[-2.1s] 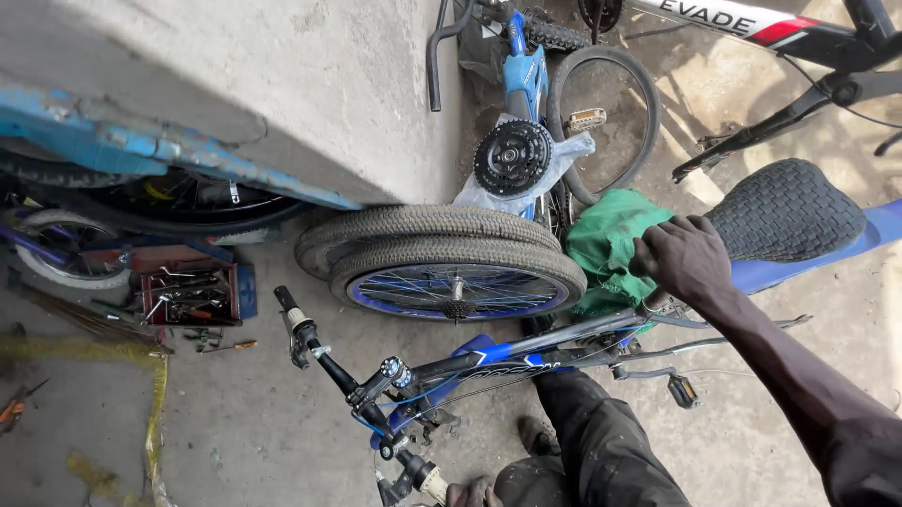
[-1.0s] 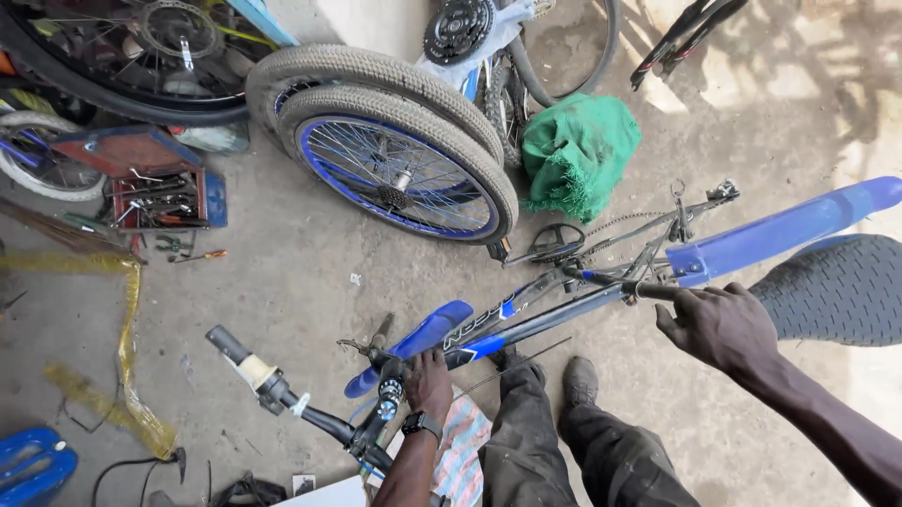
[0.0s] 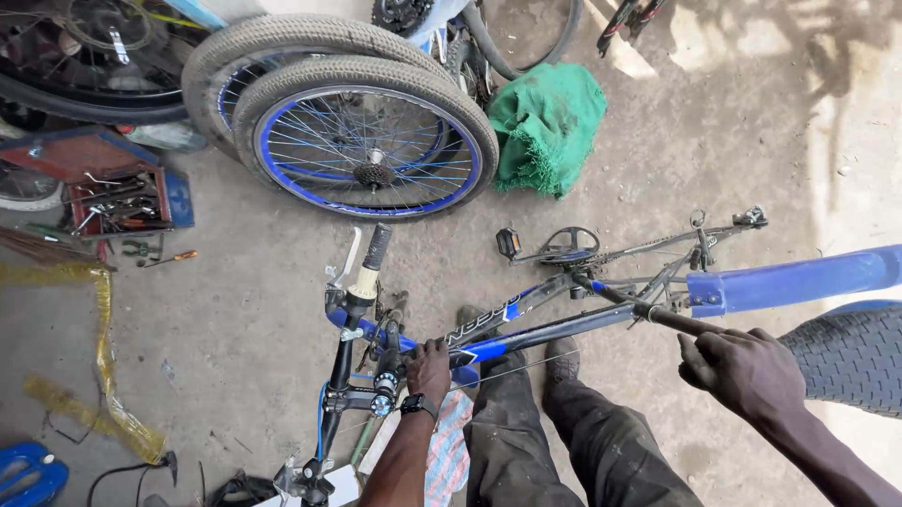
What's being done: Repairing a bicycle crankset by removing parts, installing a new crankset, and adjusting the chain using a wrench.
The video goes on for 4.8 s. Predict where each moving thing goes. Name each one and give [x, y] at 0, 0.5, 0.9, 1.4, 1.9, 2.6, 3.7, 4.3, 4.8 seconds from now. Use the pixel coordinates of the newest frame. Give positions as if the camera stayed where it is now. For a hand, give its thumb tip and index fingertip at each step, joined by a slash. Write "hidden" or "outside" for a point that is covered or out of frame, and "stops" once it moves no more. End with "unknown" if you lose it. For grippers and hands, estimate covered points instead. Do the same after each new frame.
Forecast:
blue and black bicycle frame: [550, 307] [542, 311] [541, 306] [553, 306] [567, 297] [546, 272] [427, 276] [381, 283] [364, 271]
left hand: [435, 361]/[443, 346] [434, 365]/[445, 350] [435, 362]/[440, 330] [472, 373]/[447, 333] [494, 357]/[482, 354] [479, 416]/[454, 376] [265, 291]/[263, 273] [257, 282]/[244, 253] [238, 307]/[245, 298]
right hand: [680, 346]/[713, 372] [570, 265]/[571, 272] [590, 284]/[591, 291] [584, 300]/[594, 305] [588, 307]/[595, 308] [592, 332]/[617, 328] [415, 258]/[415, 245] [354, 269]/[359, 253] [348, 323]/[353, 302]

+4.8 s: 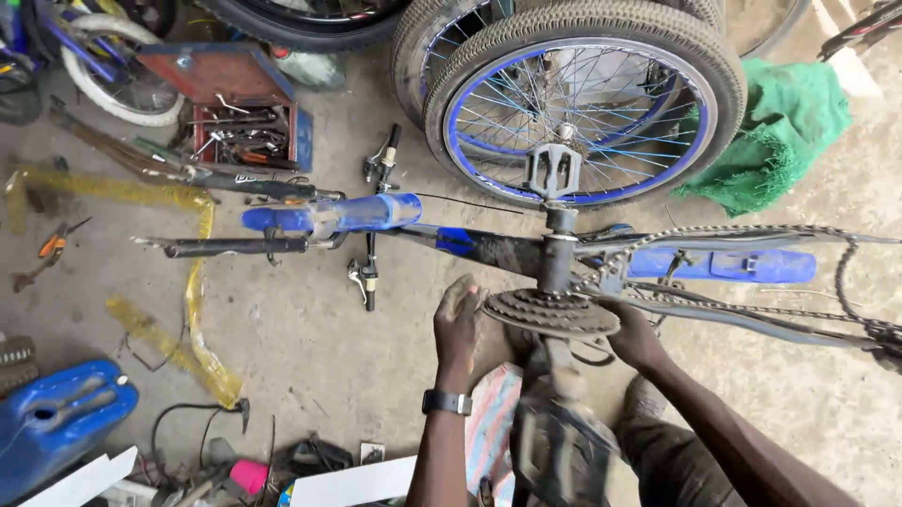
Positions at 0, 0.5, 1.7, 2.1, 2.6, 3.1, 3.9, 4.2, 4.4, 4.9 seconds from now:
bicycle chain: [733, 237] [764, 249] [786, 320] [780, 338] [749, 325] [754, 324] [763, 322] [729, 305] [732, 306] [678, 296]
left hand: [478, 285]/[474, 274] [515, 394]/[537, 368] [752, 384]/[746, 366] [690, 387]/[663, 343] [527, 332]/[522, 307] [542, 319]/[517, 303] [635, 310]/[620, 299] [637, 320]/[625, 307] [673, 330]/[671, 313] outside/[893, 360]
right hand: [592, 327]/[589, 301] [634, 300]/[623, 280] outside [892, 415]/outside [621, 312]/[606, 298] [649, 328]/[638, 309] outside outside outside outside

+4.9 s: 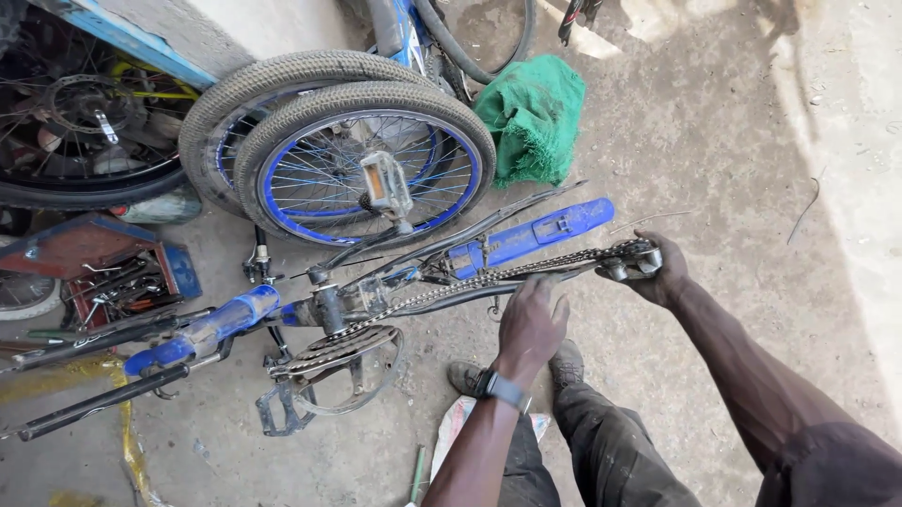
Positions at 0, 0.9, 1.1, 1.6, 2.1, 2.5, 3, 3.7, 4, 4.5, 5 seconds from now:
bicycle chain: [472, 284] [491, 267] [500, 264] [498, 268] [498, 273] [494, 275] [483, 287] [486, 291] [489, 298] stops
left hand: [566, 299]/[558, 282] [614, 235]/[614, 227] [636, 227]/[629, 219] [677, 226]/[670, 221] [663, 227]/[655, 220] [645, 236]/[638, 233] [645, 240]/[638, 235] [631, 235]/[623, 234] [618, 288]/[611, 295] [606, 302]/[604, 292] [649, 254]/[627, 286]
right hand: [635, 229]/[620, 241] [622, 253]/[612, 251] [639, 230]/[612, 238] [632, 240]/[620, 244] [624, 228]/[623, 242] [631, 218]/[629, 242] [624, 248]/[630, 260] [666, 223]/[681, 254] [679, 250]/[695, 267] [672, 256]/[680, 260] [684, 260]/[688, 260]

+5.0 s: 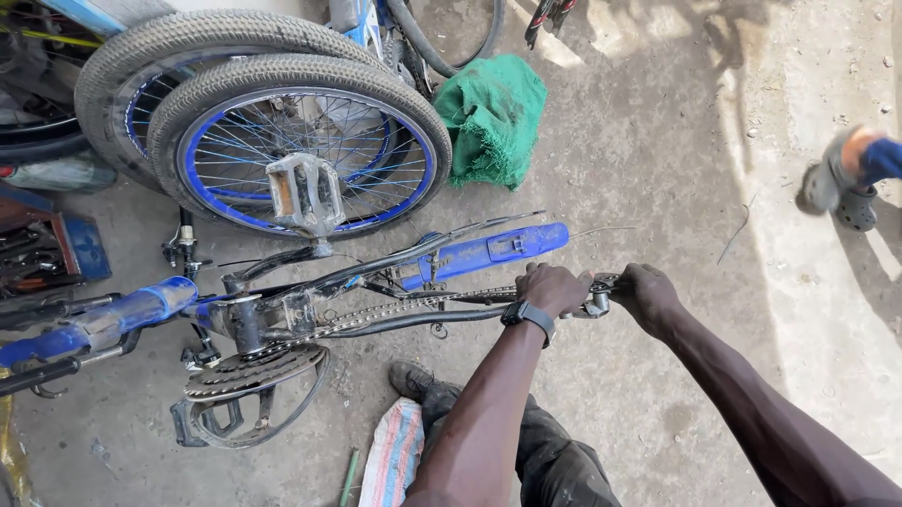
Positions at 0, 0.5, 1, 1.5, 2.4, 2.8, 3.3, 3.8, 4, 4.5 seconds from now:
bicycle chain: [423, 303] [448, 299] [453, 294] [462, 297] [454, 312] [446, 308] [451, 292] [414, 310] [374, 325] [291, 380]
left hand: [591, 268]/[567, 298] [657, 285]/[610, 286] [621, 290]/[612, 275] [623, 289]/[622, 281] [622, 292]/[616, 300] [620, 286]/[617, 282] [604, 328]/[607, 304] [160, 448]/[126, 439] [168, 420]/[184, 400] [217, 447]/[181, 414]
right hand: [624, 275]/[628, 276] [634, 277]/[603, 258] [609, 262]/[596, 261] [611, 253]/[602, 257] [611, 283]/[607, 291] [620, 272]/[609, 272] [616, 233]/[610, 229] [304, 345]/[308, 305] [310, 342]/[322, 329] [172, 440]/[188, 403]

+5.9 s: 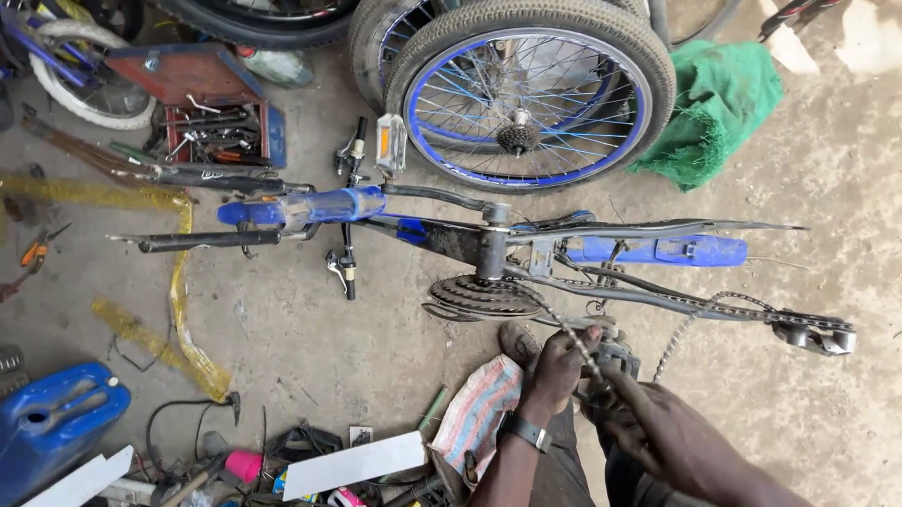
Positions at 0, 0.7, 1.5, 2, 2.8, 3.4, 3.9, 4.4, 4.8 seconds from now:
bicycle chain: [606, 345] [643, 301] [565, 284] [594, 273] [605, 272] [618, 259] [658, 275] [668, 279] [686, 286]
left hand: [597, 329]/[608, 344] [580, 308]/[553, 292] [553, 317]/[533, 308] [410, 283]/[416, 259] [454, 248]/[445, 259] [469, 258]/[463, 263] [520, 278]/[501, 269] [546, 276]/[526, 271] [562, 281]/[527, 274]
right hand: [608, 434]/[603, 365] [513, 298]/[496, 289] [455, 252]/[448, 250] [463, 268]/[454, 264] [688, 268]/[683, 253] [744, 281]/[759, 287] [778, 283]/[798, 301] [811, 290]/[824, 295] [862, 298]/[868, 303]

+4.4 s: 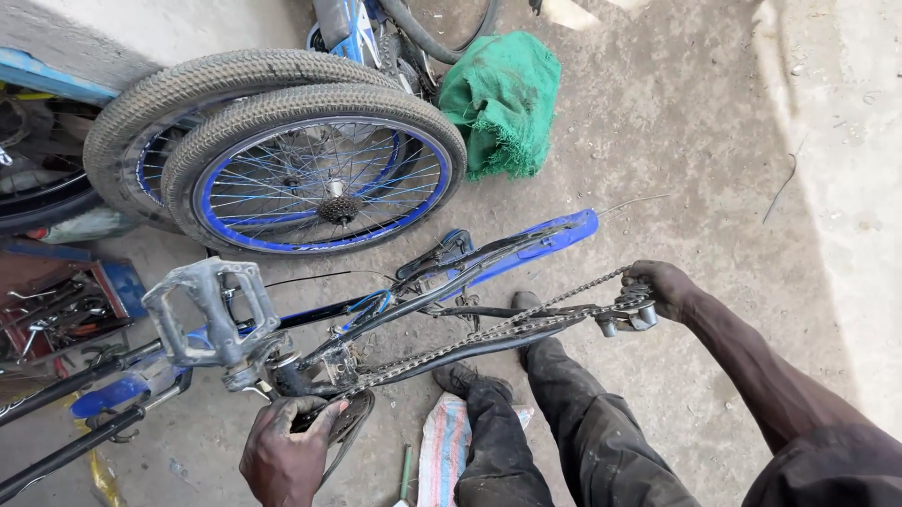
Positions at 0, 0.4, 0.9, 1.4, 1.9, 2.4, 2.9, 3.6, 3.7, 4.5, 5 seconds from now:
bicycle chain: [479, 335] [495, 336] [507, 348] [490, 358] [503, 371] [493, 374] [480, 375] [499, 389] [514, 411] [511, 404] [499, 423]
left hand: [342, 405]/[319, 409] [363, 399]/[332, 402] [329, 407]/[305, 412] [310, 417]/[282, 434] [322, 425]/[295, 435] [295, 424]/[276, 431] [315, 447]/[301, 425] [628, 387]/[609, 380] [642, 413]/[634, 401] [659, 396]/[650, 383] [592, 436]/[583, 413]
right hand: [625, 272]/[635, 274] [662, 269]/[667, 272] [704, 300]/[700, 300] [714, 310]/[702, 317] [703, 359]/[722, 334] [663, 372]/[691, 335] [652, 360]/[664, 330] [669, 352]/[688, 317] [676, 352]/[668, 325] [625, 300]/[618, 317] [686, 324]/[688, 320]

